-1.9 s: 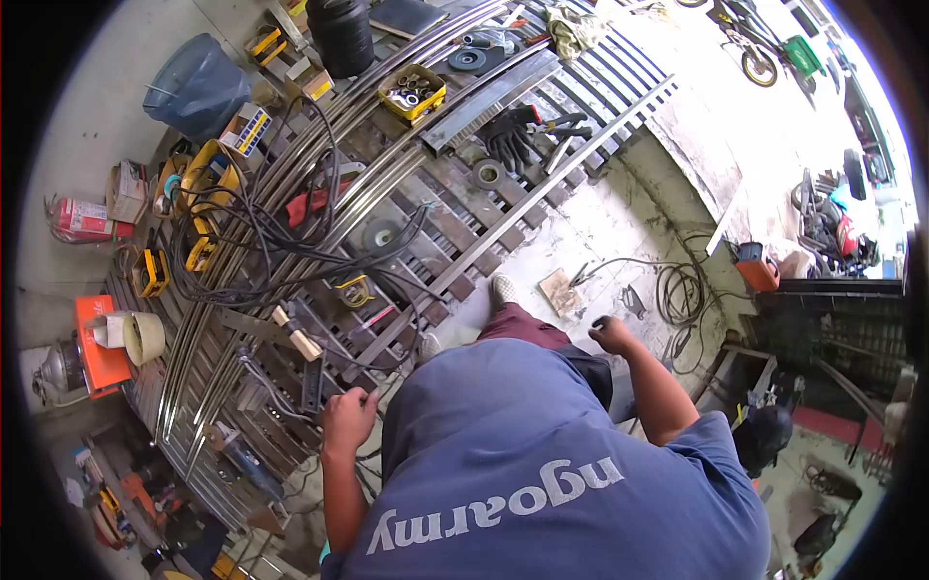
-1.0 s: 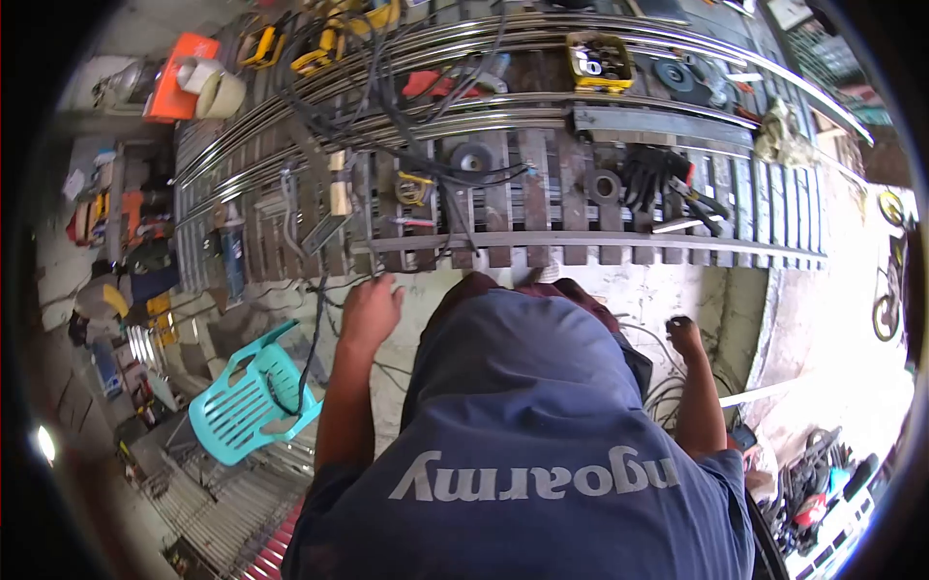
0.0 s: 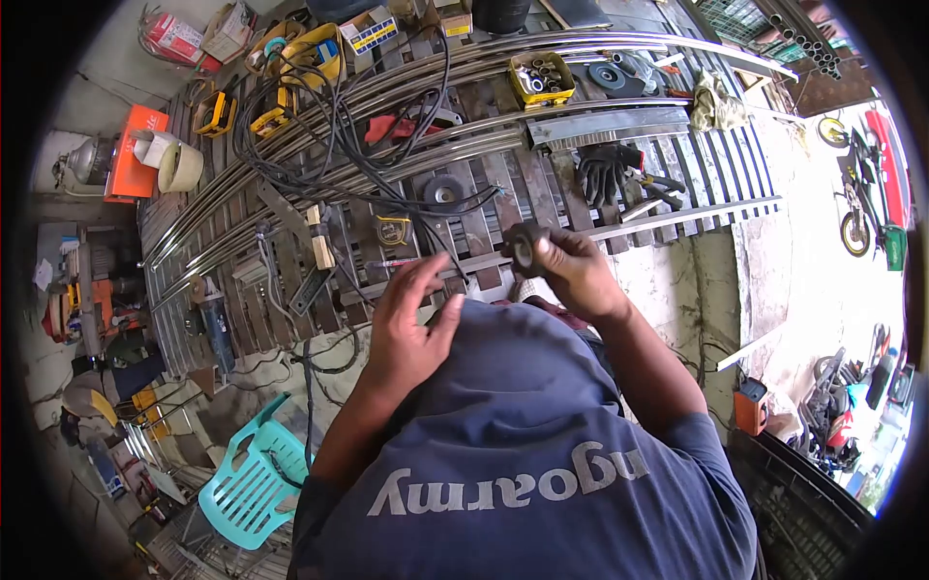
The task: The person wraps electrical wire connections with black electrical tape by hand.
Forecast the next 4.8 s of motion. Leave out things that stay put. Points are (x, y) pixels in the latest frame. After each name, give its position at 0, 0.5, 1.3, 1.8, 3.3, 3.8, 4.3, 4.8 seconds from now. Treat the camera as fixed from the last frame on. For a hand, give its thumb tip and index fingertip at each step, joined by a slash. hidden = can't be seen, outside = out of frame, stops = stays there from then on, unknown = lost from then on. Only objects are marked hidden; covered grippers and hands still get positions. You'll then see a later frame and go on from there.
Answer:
roll of black electrical tape: (525, 249) (517, 276) (521, 257) (415, 277) (334, 294) (331, 296) (325, 290) (322, 293)
left hand: (459, 297)/(446, 256) (509, 286)/(506, 225) (506, 294)/(510, 285) (409, 321)/(399, 318) (330, 346)/(306, 330) (318, 346)/(297, 335) (312, 341)/(292, 328) (317, 348)/(289, 338)
right hand: (537, 240)/(512, 238) (510, 335)/(504, 285) (508, 315)/(525, 277) (429, 333)/(430, 291) (375, 336)/(350, 304) (373, 330)/(346, 308) (357, 330)/(332, 302) (362, 328)/(329, 301)

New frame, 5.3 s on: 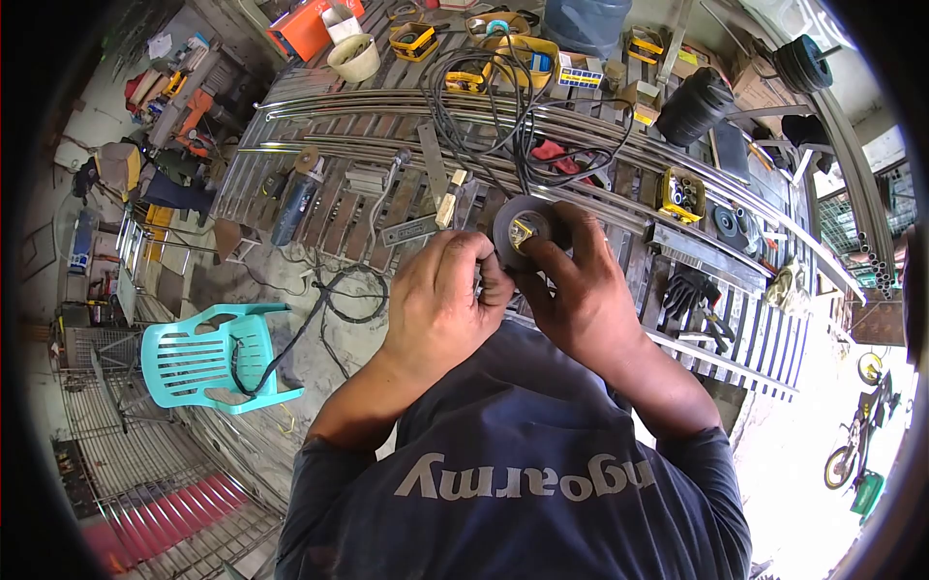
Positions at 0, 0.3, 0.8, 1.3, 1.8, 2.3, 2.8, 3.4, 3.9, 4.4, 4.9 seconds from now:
roll of black electrical tape: (524, 232) (516, 246) (552, 292) (591, 336) (660, 340) (682, 382) (643, 392) (629, 395) (653, 391) (644, 370) (637, 375)
black cables with spliced wire ends: (508, 188) (508, 188) (508, 188) (508, 188) (508, 188) (508, 188) (508, 188) (652, 272) (627, 314) (607, 329) (616, 327)
left hand: (483, 259)/(485, 243) (477, 269)/(473, 251) (514, 294)/(538, 280) (588, 307)/(579, 310) (643, 352)/(657, 352) (680, 385)/(691, 382) (609, 263)/(627, 235) (628, 284)/(636, 276) (621, 332)/(627, 328) (599, 342)/(602, 341) (607, 341)/(621, 333)
right hand: (524, 276)/(528, 239) (523, 293)/(528, 250) (550, 301)/(549, 287) (604, 314)/(566, 340) (646, 372)/(671, 331) (661, 397)/(659, 382) (652, 387)/(652, 381) (639, 400)/(641, 394) (643, 380)/(651, 376) (617, 364)/(634, 354) (619, 361)/(629, 353)

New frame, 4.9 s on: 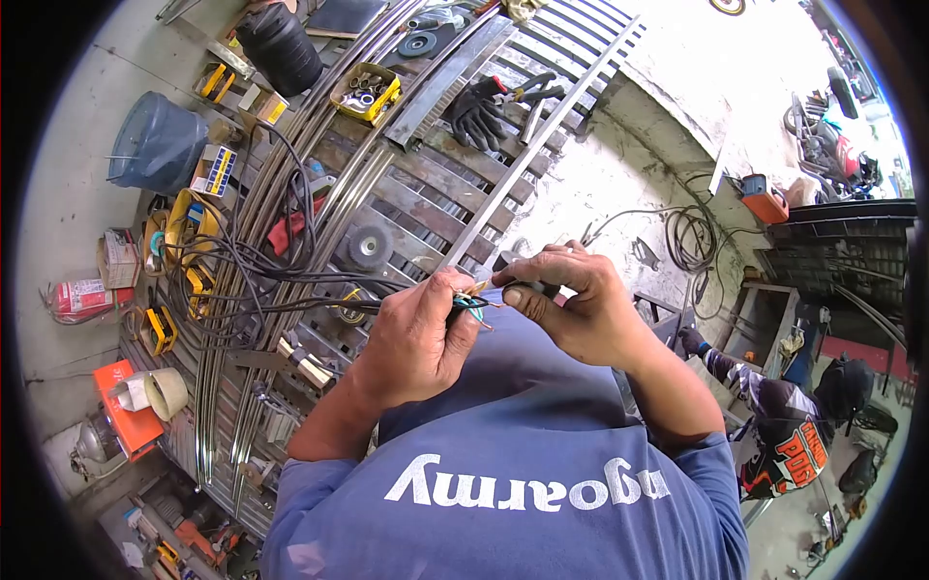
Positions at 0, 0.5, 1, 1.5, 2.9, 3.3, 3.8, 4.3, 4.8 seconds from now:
roll of black electrical tape: (531, 280) (532, 277) (523, 271) (529, 251) (533, 274) (526, 272) (527, 274) (519, 298) (500, 289)
black cables with spliced wire ends: (453, 303) (443, 304) (439, 275) (421, 267) (458, 307) (461, 308) (465, 310) (468, 310) (460, 303)
left hand: (472, 308)/(469, 284) (474, 303)/(462, 284) (491, 281)/(477, 261) (475, 272)/(479, 283) (488, 314)/(482, 290) (493, 318)/(487, 291) (505, 318)/(483, 298) (507, 312)/(487, 291) (486, 299)/(482, 284)
right hand: (504, 300)/(498, 283) (508, 306)/(503, 279) (509, 298)/(498, 263) (518, 272)/(494, 268) (512, 303)/(494, 296) (506, 302)/(491, 300) (501, 302)/(491, 296) (509, 341)/(497, 281) (498, 331)/(516, 260)

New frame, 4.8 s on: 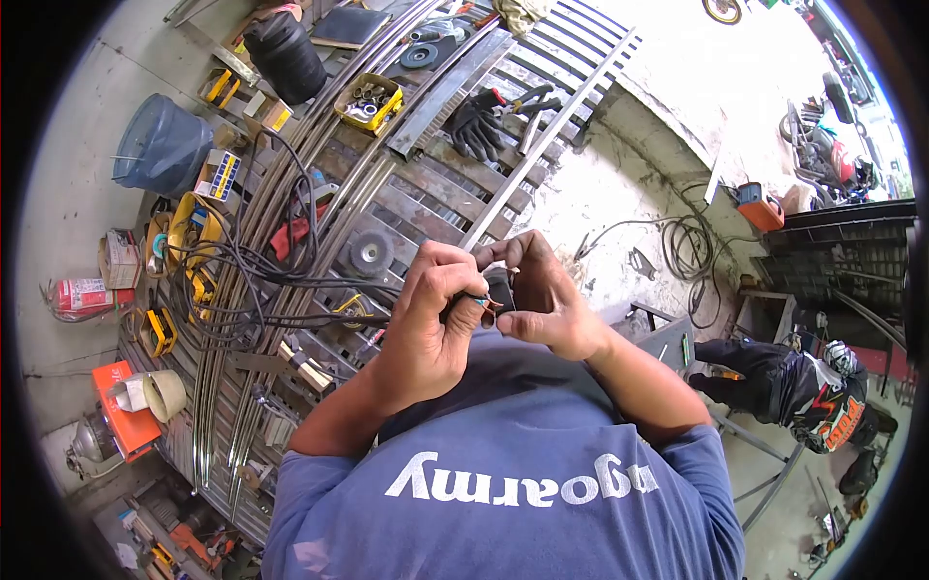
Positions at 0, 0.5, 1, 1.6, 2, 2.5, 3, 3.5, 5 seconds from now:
roll of black electrical tape: (498, 290) (481, 290) (510, 275) (505, 270) (494, 280) (513, 295) (495, 284) (489, 264) (488, 282)
black cables with spliced wire ends: (460, 302) (423, 278) (427, 281) (428, 288) (423, 287) (435, 284) (427, 289) (428, 297) (424, 263)
left hand: (485, 298)/(481, 282) (450, 260)/(449, 259) (455, 284)/(444, 266) (433, 293)/(465, 241) (444, 292)/(455, 259) (459, 293)/(468, 273) (440, 297)/(460, 253) (441, 308)/(458, 259) (439, 257)/(431, 242)
right hand: (496, 329)/(513, 262) (483, 323)/(480, 320) (500, 335)/(492, 299) (490, 332)/(501, 296) (485, 335)/(497, 301) (499, 323)/(468, 267) (479, 301)/(470, 284) (461, 299)/(455, 277) (477, 316)/(484, 306)

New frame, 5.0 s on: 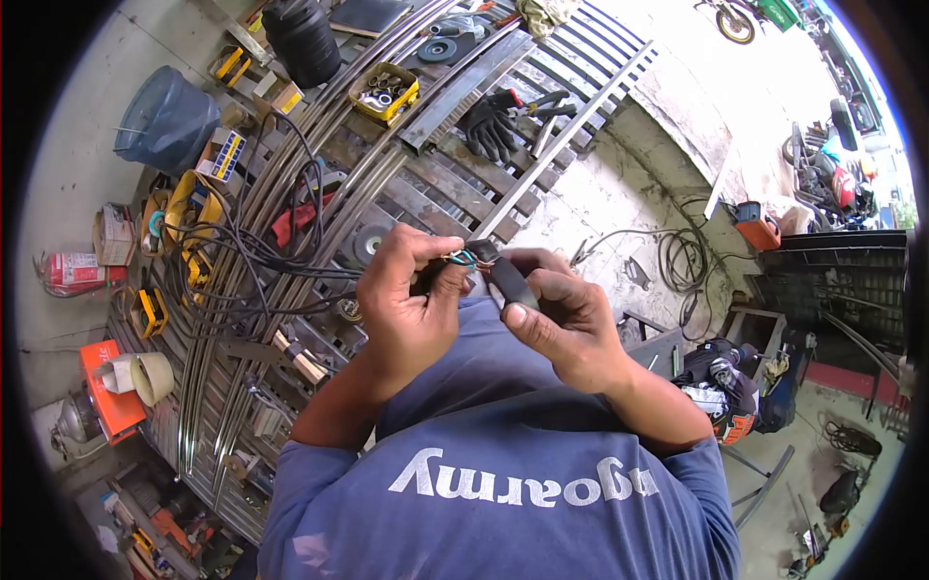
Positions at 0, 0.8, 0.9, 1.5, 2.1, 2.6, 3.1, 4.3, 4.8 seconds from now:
roll of black electrical tape: (512, 287) (524, 284) (524, 287) (498, 242) (505, 276) (499, 272) (514, 270) (499, 232) (494, 274)
black cables with spliced wire ends: (447, 262) (441, 268) (446, 273) (464, 286) (455, 271) (441, 268) (456, 268) (453, 285) (451, 272)
left hand: (463, 257)/(456, 242) (476, 259)/(477, 261) (477, 260)/(479, 264) (487, 291)/(495, 295) (488, 283)/(489, 268) (465, 261)/(462, 227) (482, 266)/(479, 247) (477, 276)/(476, 271) (476, 254)/(470, 242)
right hand: (501, 321)/(505, 310) (537, 290)/(524, 315) (534, 296)/(522, 310) (543, 277)/(504, 229) (502, 319)/(504, 290) (498, 316)/(504, 284) (507, 322)/(514, 282) (492, 264)/(491, 252) (480, 320)/(496, 293)

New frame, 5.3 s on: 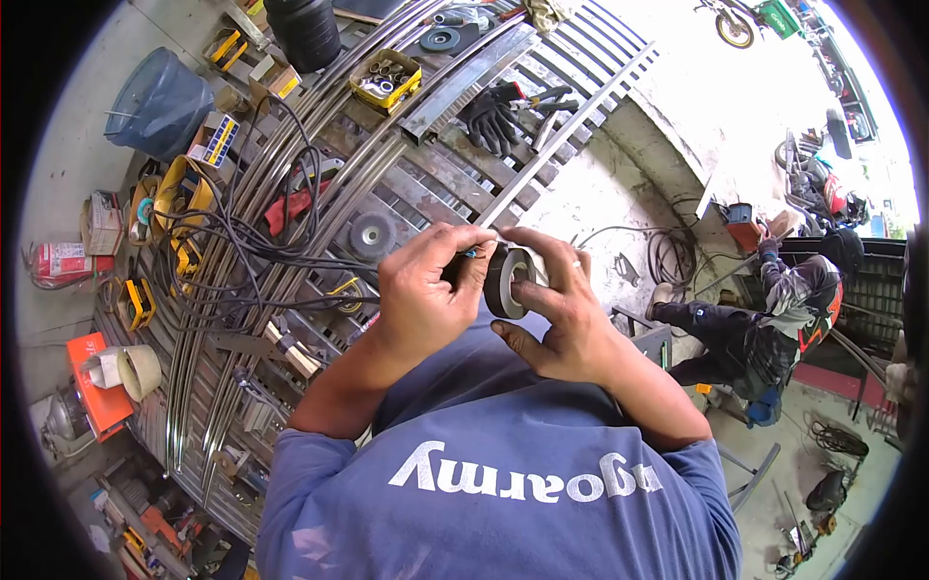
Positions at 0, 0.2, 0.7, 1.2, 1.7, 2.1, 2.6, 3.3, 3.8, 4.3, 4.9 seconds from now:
roll of black electrical tape: (508, 281) (517, 290) (531, 279) (516, 265) (532, 275) (540, 268) (509, 268) (510, 314) (562, 312) (546, 319) (523, 290)
black cables with spliced wire ends: (459, 261) (457, 253) (461, 252) (462, 253) (471, 268) (491, 300) (472, 284) (477, 278) (493, 288) (484, 277) (469, 277)
left hand: (493, 242)/(484, 225) (498, 239)/(478, 220) (488, 245)/(490, 246) (488, 254)/(498, 248) (485, 257)/(497, 242) (499, 303)/(521, 298) (511, 273)/(505, 261) (499, 270)/(500, 258) (512, 286)/(521, 272) (511, 287)/(521, 265) (512, 271)/(502, 273)
right hand: (502, 327)/(512, 301) (505, 344)/(511, 308) (512, 340)/(518, 305) (522, 292)/(516, 270) (534, 303)/(538, 266) (529, 215)/(539, 219) (513, 221)/(508, 225) (534, 296)/(524, 274) (551, 302)/(545, 275) (549, 336)/(537, 337) (507, 309)/(515, 239)

